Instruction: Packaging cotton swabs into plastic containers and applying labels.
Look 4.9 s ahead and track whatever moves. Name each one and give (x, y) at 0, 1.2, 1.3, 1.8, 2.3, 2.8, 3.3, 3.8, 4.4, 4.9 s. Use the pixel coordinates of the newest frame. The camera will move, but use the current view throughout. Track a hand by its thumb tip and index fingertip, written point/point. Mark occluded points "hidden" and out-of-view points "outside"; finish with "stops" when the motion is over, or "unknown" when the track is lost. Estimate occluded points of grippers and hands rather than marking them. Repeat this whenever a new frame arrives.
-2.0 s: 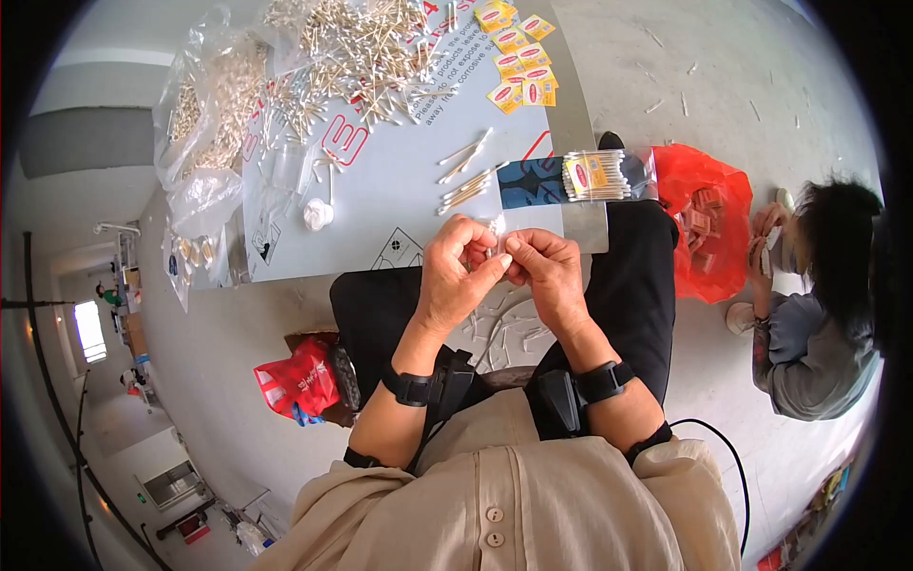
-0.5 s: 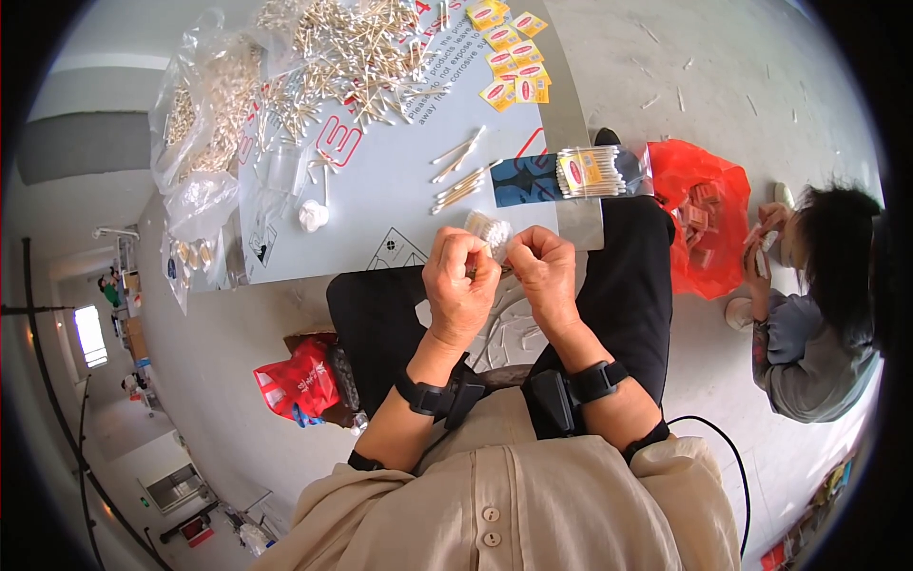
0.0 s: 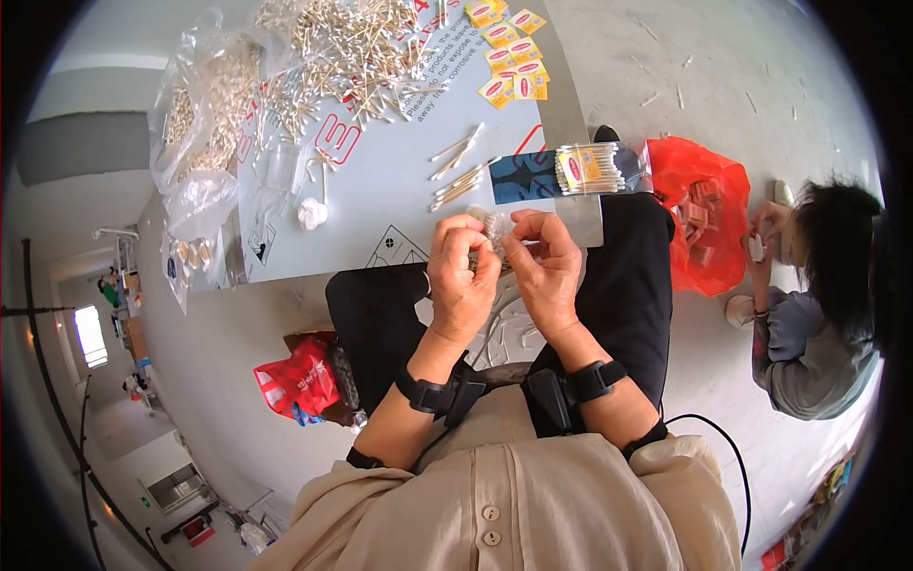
single wooden cotton swab: hidden hidden hidden hidden (525, 227) (546, 220) (537, 217) (518, 222) (521, 227) (531, 228)
left hand: (484, 245)/(479, 241) (481, 225)/(455, 208) (483, 223)/(456, 205) (489, 228)/(461, 204) (486, 225)/(460, 207) (483, 228)/(460, 210) (508, 225)/(494, 207) (497, 230)/(492, 233) (510, 240)/(502, 244) (521, 251)/(521, 261)
right hand: (506, 237)/(517, 233) (515, 229)/(514, 226) (513, 231)/(514, 228) (520, 234)/(524, 233) (544, 221)/(538, 230) (580, 208)/(571, 217) (568, 201)/(560, 210) (529, 221)/(523, 213) (535, 223)/(526, 213) (547, 215)/(536, 206)

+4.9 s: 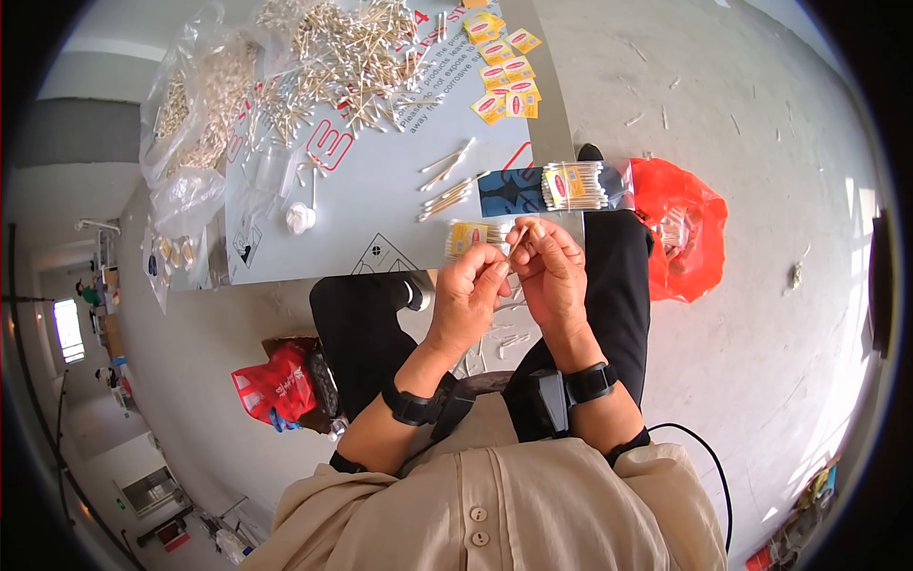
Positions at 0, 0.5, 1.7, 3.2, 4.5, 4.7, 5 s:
single wooden cotton swab: (516, 241) (503, 260) hidden hidden hidden hidden hidden
left hand: (506, 263)/(506, 273) (492, 271)/(491, 279) (411, 249)/(414, 255) (465, 255)/(451, 219) (472, 257)/(449, 216) (470, 260)/(430, 216) (484, 262)/(440, 219)
right hand: (533, 229)/(522, 220) (527, 233)/(525, 236) (469, 305)/(470, 303) (579, 241)/(573, 243) (532, 244)/(531, 235) (533, 270)/(546, 227) (524, 281)/(542, 226)

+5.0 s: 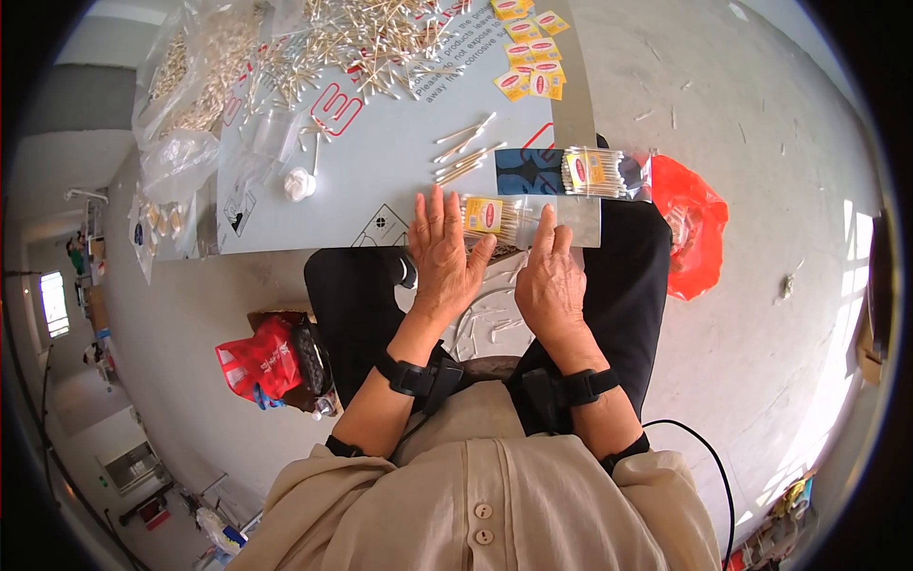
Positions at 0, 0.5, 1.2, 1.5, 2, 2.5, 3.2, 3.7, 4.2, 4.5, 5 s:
clear packet of cotton swabs with yellow label: (491, 217) (491, 217) (489, 209) (477, 227) (468, 221) (466, 211) (466, 222) (460, 234) (467, 245) (475, 243) (482, 249)
left hand: (493, 241)/(451, 194) (497, 245)/(454, 194) (488, 256)/(464, 193) (480, 249)/(470, 194) (477, 204)/(474, 191) (466, 208)/(467, 195) (441, 224)/(438, 222) (445, 229)/(442, 225) (445, 241)/(441, 240) (437, 241)/(433, 236) (446, 252)/(436, 235)
right hand: (533, 264)/(556, 210) (527, 249)/(540, 202) (516, 214)/(511, 227) (484, 226)/(483, 242) (482, 229)/(479, 235) (478, 212)/(469, 195) (487, 215)/(486, 210) (470, 227)/(470, 217) (495, 241)/(497, 239) (522, 234)/(524, 229) (471, 268)/(462, 232)

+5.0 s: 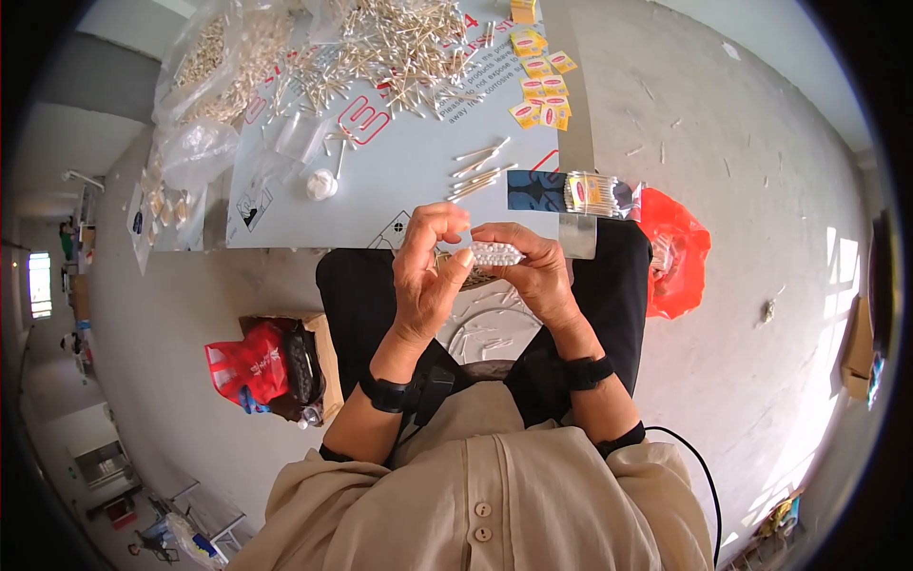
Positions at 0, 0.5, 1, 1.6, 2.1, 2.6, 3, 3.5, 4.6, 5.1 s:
clear packet of cotton swabs with yellow label: (494, 254) (494, 267) (497, 266) (500, 268) (499, 278) (505, 265) (507, 257) (489, 261) (496, 253) (498, 252)
left hand: (467, 250)/(460, 234) (508, 276)/(510, 260) (490, 271)/(508, 256) (502, 289)/(502, 252) (523, 301)/(524, 269) (502, 278)/(508, 252) (493, 272)/(500, 239) (486, 248)/(483, 244) (489, 269)/(494, 244) (477, 256)/(482, 245)
right hand: (483, 270)/(477, 237) (485, 273)/(484, 231) (488, 271)/(486, 242) (485, 276)/(485, 239) (485, 274)/(482, 246) (489, 272)/(488, 236) (492, 268)/(489, 238) (494, 258)/(487, 258) (504, 267)/(501, 235) (506, 263)/(499, 236)

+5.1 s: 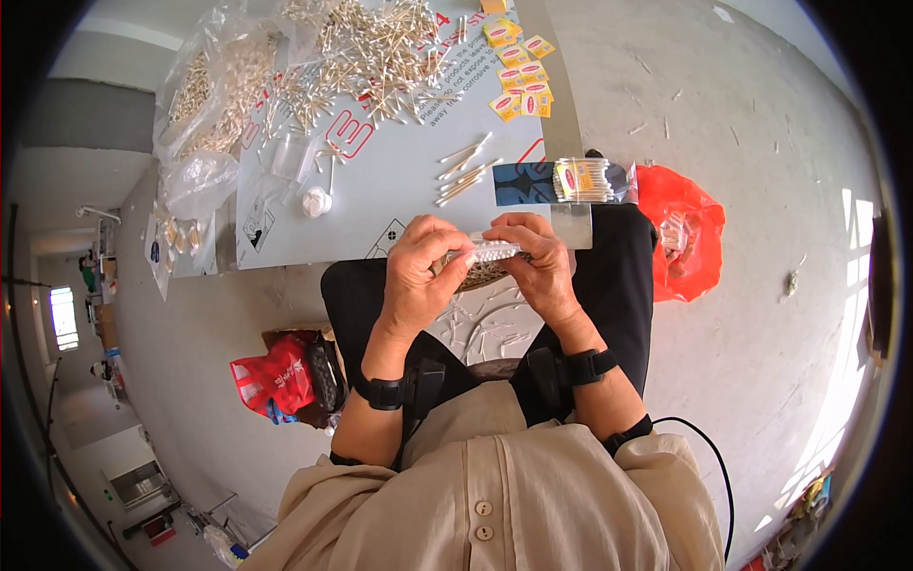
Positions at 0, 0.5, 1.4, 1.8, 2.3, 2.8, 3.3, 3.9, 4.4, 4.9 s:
clear packet of cotton swabs with yellow label: (488, 251) (490, 232) (492, 221) stops
left hand: (466, 258)/(468, 247) (471, 247)/(467, 245) (488, 253)/(489, 237) (495, 242)/(491, 234) (492, 231)/(492, 231) (497, 232)/(496, 235) (503, 238)/(498, 238) (502, 236)/(495, 237) (500, 233)/(494, 236) (483, 230)/(477, 234)
right hand: (500, 261)/(489, 235) (501, 241)/(500, 237) (502, 236)/(498, 245) (505, 230)/(498, 237) (504, 228)/(497, 238) (505, 226)/(501, 238) (505, 225)/(505, 241) (506, 223)/(502, 235) (503, 227)/(502, 237) (507, 233)/(510, 247)

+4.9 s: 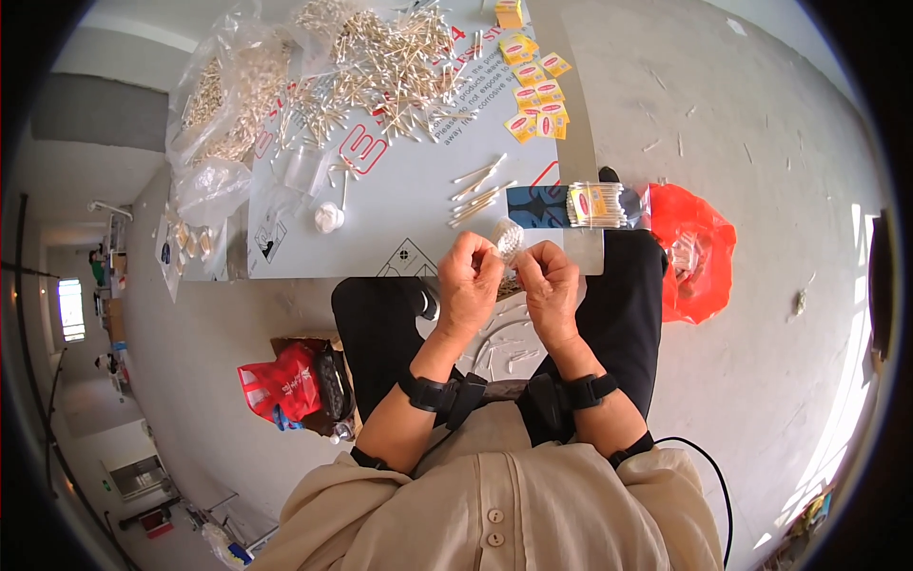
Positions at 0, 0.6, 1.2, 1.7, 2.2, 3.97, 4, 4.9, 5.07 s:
clear packet of cotton swabs with yellow label: (508, 238) (510, 243) (499, 234) (484, 236) (500, 234) stops
left hand: (496, 252)/(489, 256) (489, 261)/(498, 254) (485, 256)/(493, 247) (472, 249)/(476, 244) (487, 246)/(491, 240) (490, 244)/(491, 245) stops
right hand: (519, 256)/(522, 270) (514, 259)/(513, 273) (500, 270)/(504, 197) (492, 261)/(485, 210) (498, 260)/(494, 210) (496, 253)/(501, 208) (497, 253)/(502, 208) (490, 255)/(502, 209) (489, 257)/(500, 209)

